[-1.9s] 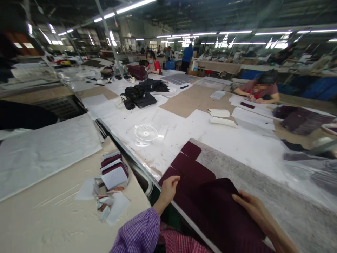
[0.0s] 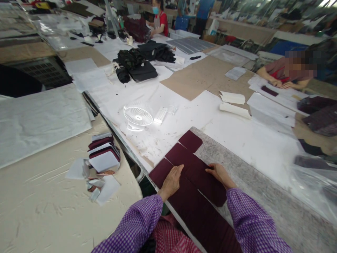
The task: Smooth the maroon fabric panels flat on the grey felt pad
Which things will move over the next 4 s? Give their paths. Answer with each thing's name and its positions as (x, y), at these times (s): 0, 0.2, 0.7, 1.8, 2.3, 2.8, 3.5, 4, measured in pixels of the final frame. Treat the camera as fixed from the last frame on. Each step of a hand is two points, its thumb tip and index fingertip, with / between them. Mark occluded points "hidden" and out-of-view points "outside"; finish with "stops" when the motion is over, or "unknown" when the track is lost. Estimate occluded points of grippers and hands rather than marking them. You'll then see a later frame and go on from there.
left hand: (177, 176)/(184, 166) (177, 176)/(184, 166) (178, 176)/(184, 167) (179, 169)/(183, 167) (200, 184)/(205, 182) (199, 183)/(204, 180) (197, 181)/(203, 178) (199, 182)/(205, 179)
right hand: (206, 169)/(208, 170) (206, 169)/(208, 170) (206, 169)/(208, 169) (207, 170)/(208, 168) (207, 169)/(209, 167) (212, 179)/(210, 174) (204, 172)/(207, 163) (208, 180)/(217, 174)

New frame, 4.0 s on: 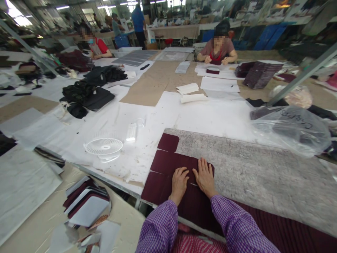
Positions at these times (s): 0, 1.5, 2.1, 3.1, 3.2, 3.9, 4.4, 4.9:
right hand: (194, 169)/(199, 160) (186, 171)/(188, 160) stops

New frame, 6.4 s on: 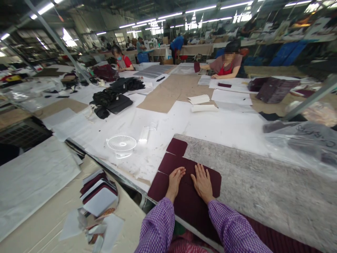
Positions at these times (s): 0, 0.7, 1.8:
left hand: (180, 170)/(183, 168) (198, 190)/(201, 179) (180, 178)/(180, 168)

